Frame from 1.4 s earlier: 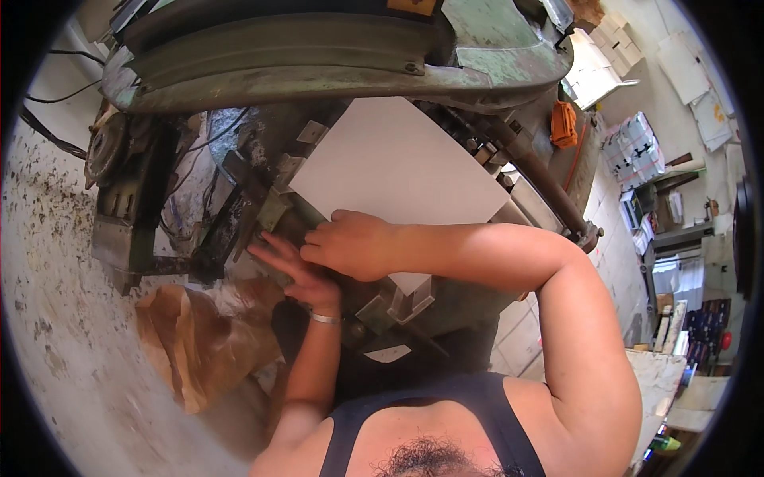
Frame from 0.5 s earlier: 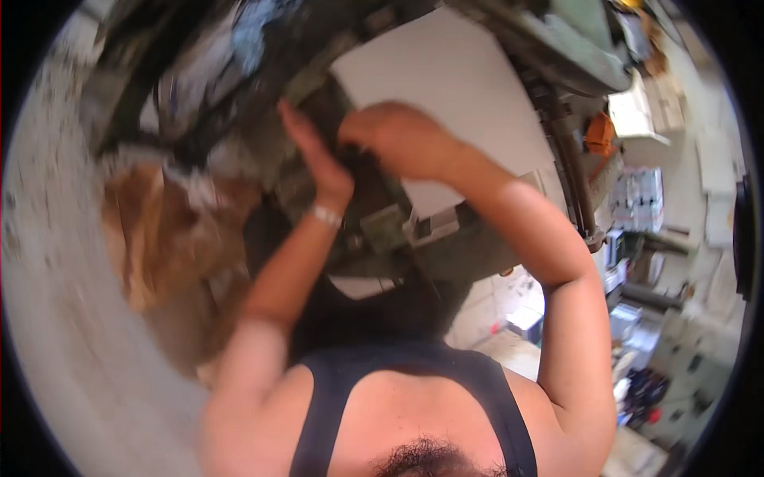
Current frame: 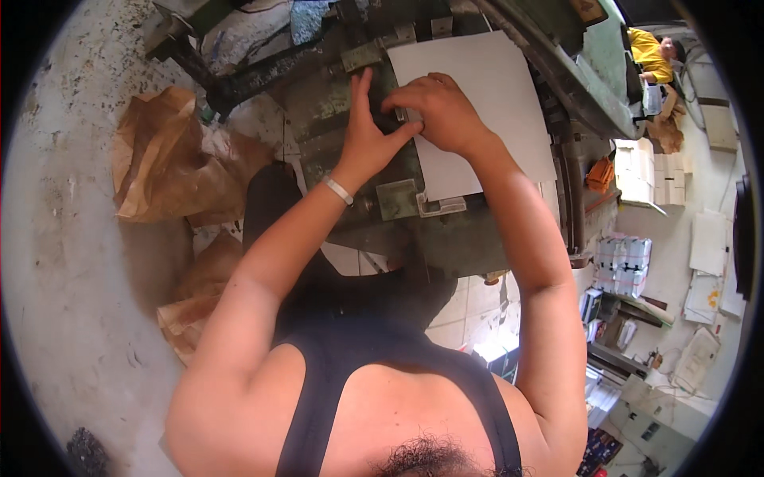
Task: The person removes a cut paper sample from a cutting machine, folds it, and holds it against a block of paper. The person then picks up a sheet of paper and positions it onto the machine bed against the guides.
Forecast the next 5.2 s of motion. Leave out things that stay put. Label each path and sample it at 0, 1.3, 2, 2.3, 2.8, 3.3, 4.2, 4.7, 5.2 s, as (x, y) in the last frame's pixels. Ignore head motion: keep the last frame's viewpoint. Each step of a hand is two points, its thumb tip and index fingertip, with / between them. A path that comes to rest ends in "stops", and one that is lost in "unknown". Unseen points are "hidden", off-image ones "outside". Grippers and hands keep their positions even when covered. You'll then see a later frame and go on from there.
green metal paper guide with knob: (398, 199) (398, 199) (398, 199) (398, 199) (398, 199) (384, 188) (388, 183) (383, 180) (386, 186)
left hand: (420, 127)/(361, 70) (380, 132)/(373, 99) (442, 122)/(437, 55) (438, 127)/(435, 59) (387, 130)/(383, 96) (359, 195)/(359, 183) (375, 200)/(359, 161) (372, 197)/(358, 160) (380, 206)/(362, 167)
right hand: (416, 122)/(392, 107) (468, 127)/(471, 73) (477, 134)/(502, 89) (472, 142)/(497, 96) (536, 196)/(541, 178) (508, 198)/(516, 189) (500, 187)/(509, 180) (500, 187)/(508, 181) (502, 193)/(510, 186)

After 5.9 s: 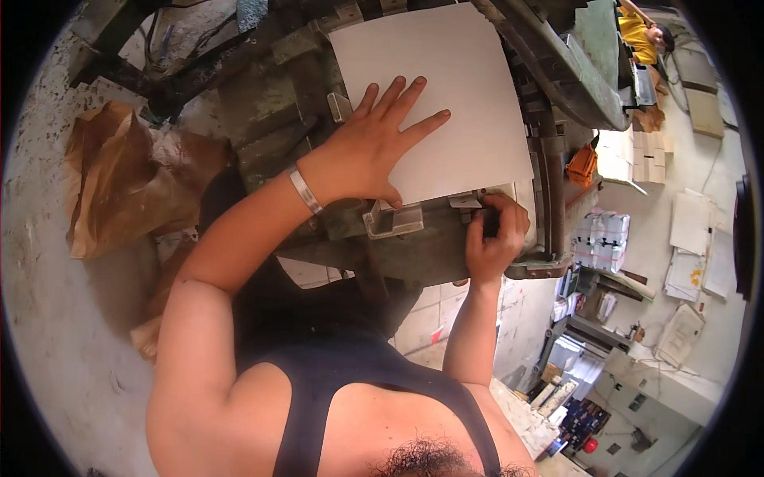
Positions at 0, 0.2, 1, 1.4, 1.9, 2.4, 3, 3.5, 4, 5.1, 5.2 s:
green metal paper guide with knob: (346, 218) (346, 218) (346, 218) (346, 218) (346, 218) (344, 217) (344, 217) (341, 217) (329, 206) (313, 183) (312, 183)
left hand: (395, 191)/(449, 113) (394, 194)/(446, 115) (396, 204)/(439, 126) (396, 205)/(438, 125) (338, 199)/(349, 163) (314, 234)/(312, 204) (343, 246)/(326, 196) (340, 245)/(323, 197) (299, 223)/(301, 201) (294, 208)/(287, 180) (294, 209)/(286, 180)
right hand: (481, 213)/(488, 198) (483, 215)/(491, 200) (438, 130)/(466, 77) (437, 130)/(465, 80) (512, 201)/(522, 186) (490, 211)/(495, 197) (489, 211)/(493, 197) (487, 210)/(492, 198) (486, 208)/(491, 192) (479, 197)/(480, 184) (479, 196)/(479, 184)

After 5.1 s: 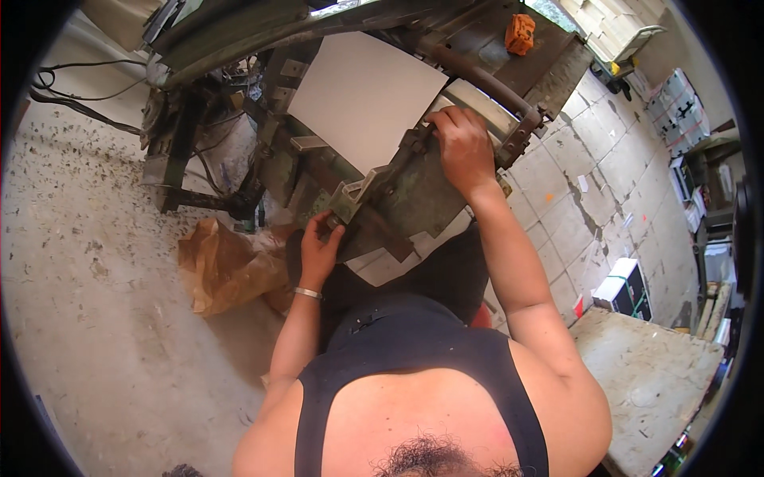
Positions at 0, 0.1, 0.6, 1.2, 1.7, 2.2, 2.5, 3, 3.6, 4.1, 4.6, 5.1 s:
left hand: (341, 228)/(330, 212) (342, 228)/(329, 212) (340, 228)/(330, 213) (340, 231)/(327, 212) (332, 221)/(328, 209) (326, 199)/(333, 210) (328, 203)/(336, 214) (332, 203)/(338, 209) (383, 163)/(364, 101) (393, 177)/(372, 108) (395, 180)/(378, 116) (396, 181)/(379, 116)

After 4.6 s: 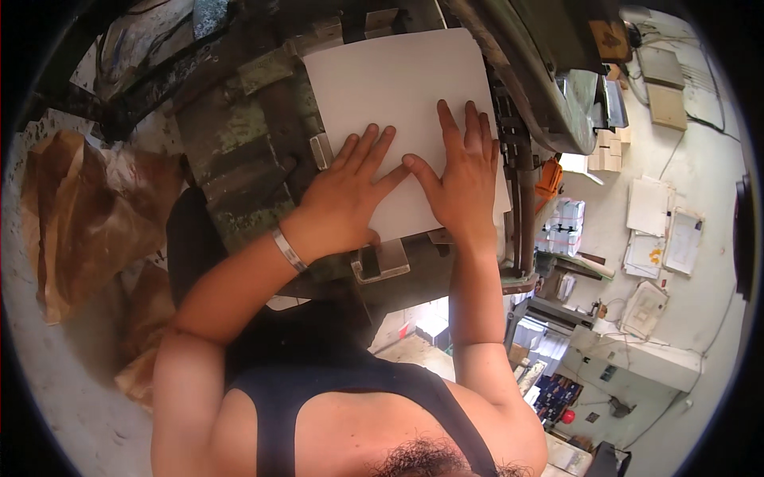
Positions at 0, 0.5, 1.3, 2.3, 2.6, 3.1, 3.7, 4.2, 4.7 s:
left hand: (372, 233)/(410, 163) (374, 236)/(411, 164) (370, 227)/(416, 157) (377, 224)/(413, 149) (376, 227)/(401, 155) (376, 227)/(405, 155) (372, 229)/(406, 156) (374, 228)/(403, 157) (370, 232)/(390, 191)
right hand: (405, 158)/(446, 104) (410, 158)/(447, 105) (425, 184)/(459, 129) (415, 185)/(426, 126) (362, 128)/(350, 78) (331, 111)/(319, 62) (325, 118)/(317, 64) (323, 111)/(317, 61) (322, 117)/(315, 65)

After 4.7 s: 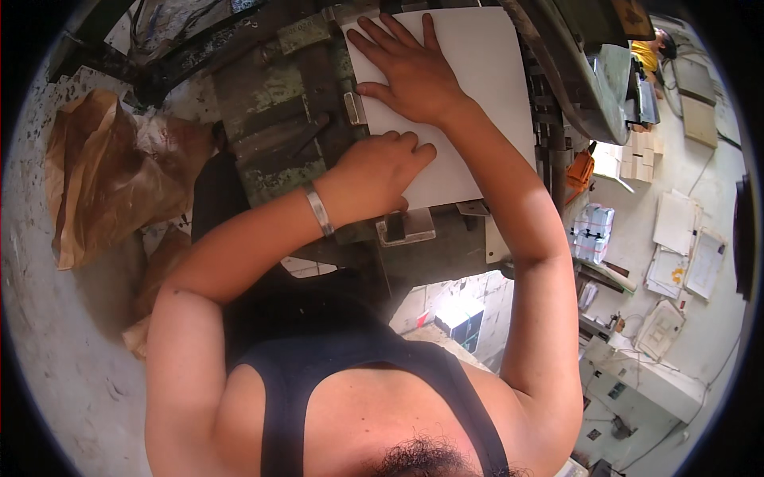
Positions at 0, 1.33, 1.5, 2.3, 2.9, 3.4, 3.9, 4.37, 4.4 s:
left hand: (398, 202)/(422, 161) (399, 203)/(421, 160) (399, 201)/(422, 159) (400, 203)/(423, 162) (399, 203)/(422, 164) (406, 207)/(420, 173) (272, 48)/(273, 44) (314, 56)/(301, 17) (315, 57)/(305, 18)

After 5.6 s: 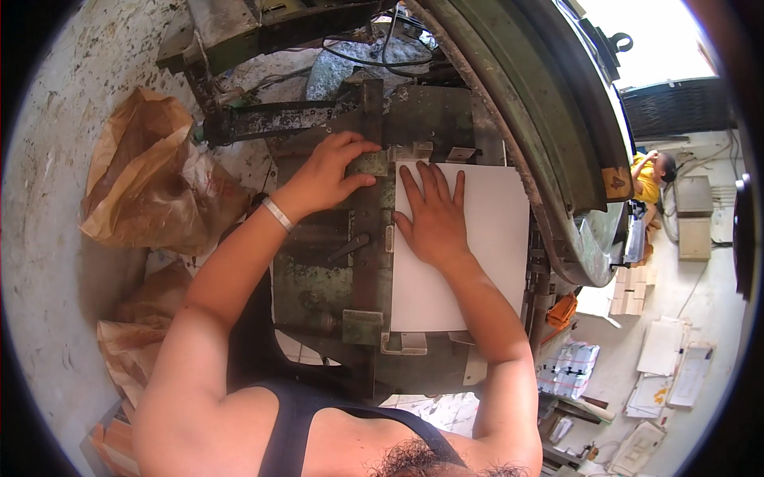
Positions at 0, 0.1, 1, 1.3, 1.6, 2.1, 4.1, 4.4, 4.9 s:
left hand: (370, 181)/(377, 147) (371, 182)/(378, 148) (371, 184)/(377, 151) (372, 185)/(376, 151) (372, 185)/(376, 152) (373, 186)/(376, 151) (333, 177)/(333, 164) (335, 180)/(331, 162) (329, 201)/(318, 158)

